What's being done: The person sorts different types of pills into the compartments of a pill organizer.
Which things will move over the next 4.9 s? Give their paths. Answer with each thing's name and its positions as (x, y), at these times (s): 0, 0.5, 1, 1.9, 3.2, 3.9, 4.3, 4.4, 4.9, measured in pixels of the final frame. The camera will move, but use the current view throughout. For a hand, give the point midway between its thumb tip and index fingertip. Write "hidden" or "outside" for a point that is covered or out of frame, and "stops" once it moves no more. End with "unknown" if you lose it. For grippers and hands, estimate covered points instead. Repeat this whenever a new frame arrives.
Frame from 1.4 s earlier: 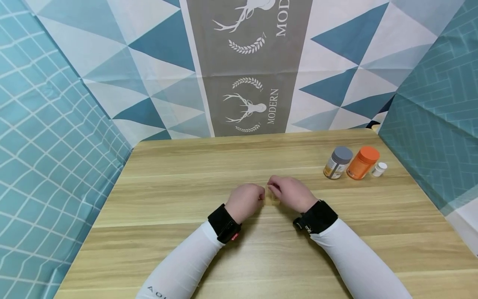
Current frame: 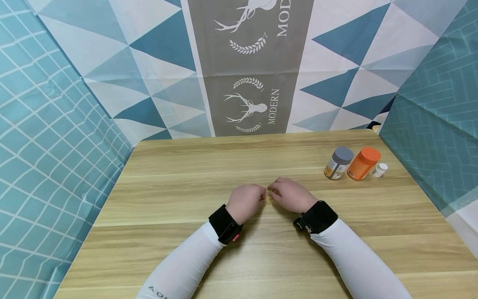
orange pill bottle: (361, 167) (361, 167) (361, 167) (359, 167) (265, 189) (266, 193) (266, 194) (266, 195) (269, 198)
orange bottle cap: (370, 156) (370, 156) (370, 156) (370, 154) (270, 179) (276, 183) (276, 185) (276, 186) (276, 189)
left hand: (259, 203) (260, 203) (263, 197) (257, 186) (270, 187) (273, 199) stops
right hand: (265, 192) (265, 191) (308, 151) (365, 152) (260, 181) (265, 182) (266, 190) (265, 189) (266, 185)

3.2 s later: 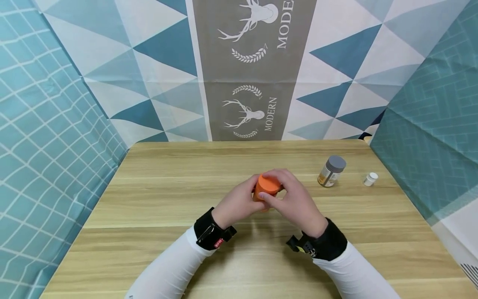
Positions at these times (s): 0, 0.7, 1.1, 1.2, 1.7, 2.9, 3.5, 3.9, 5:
orange bottle cap: (269, 184) (274, 188) (274, 190) (274, 190) (274, 193) (275, 189) (273, 190) (272, 188) (273, 193)
left hand: (268, 192) (271, 203) (271, 206) (271, 206) (271, 205) (272, 202) (268, 201) (267, 201) (265, 204)
right hand: (259, 186) (263, 186) (264, 194) (264, 193) (265, 190) (263, 190) stops

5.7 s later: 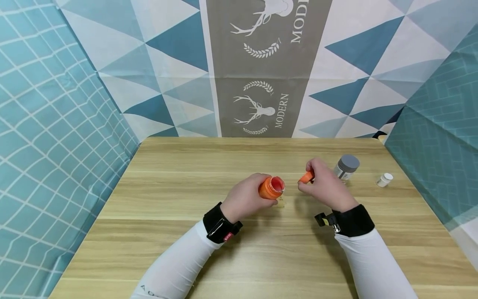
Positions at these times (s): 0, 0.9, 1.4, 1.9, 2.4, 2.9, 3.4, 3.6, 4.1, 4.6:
orange pill bottle: (270, 189) (268, 187) (262, 188) (263, 190) (260, 191) (264, 191) (266, 191) (266, 192) (268, 191) (270, 190)
orange bottle cap: (307, 177) (303, 190) (305, 188) stops
left hand: (272, 194) (271, 190) (263, 191) stops
right hand: (301, 181) (302, 194) (279, 195) (277, 202) stops

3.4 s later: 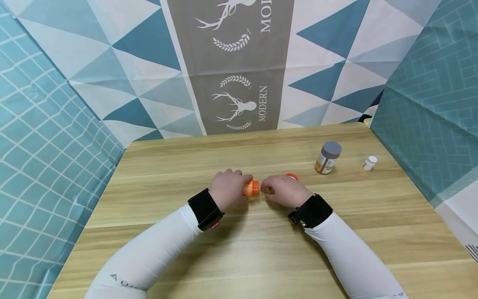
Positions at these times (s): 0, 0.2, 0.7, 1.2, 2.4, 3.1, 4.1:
orange pill bottle: (249, 189) (250, 189) (252, 188) (254, 187) (255, 187) (248, 188) (255, 201)
left hand: (244, 190) (243, 189) (243, 189) (244, 190) (244, 190) (243, 191) (255, 202)
right hand: (260, 195) (260, 195) (260, 196) (261, 197) (260, 196) (258, 190) (278, 185)

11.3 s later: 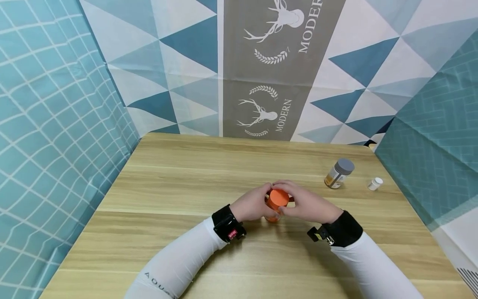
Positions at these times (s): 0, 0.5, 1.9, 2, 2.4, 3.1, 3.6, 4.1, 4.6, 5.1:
orange pill bottle: (274, 208) (274, 208) (364, 180) stops
orange bottle cap: (279, 198) (280, 197) (375, 169) stops
left hand: (276, 208) (275, 209) (255, 195) (256, 196) (257, 195) (266, 201) (264, 202) (267, 201) stops
right hand: (272, 200) (270, 201) (367, 168) (367, 168) (371, 164) (293, 188) (272, 186) (272, 198) (272, 200) (277, 199)

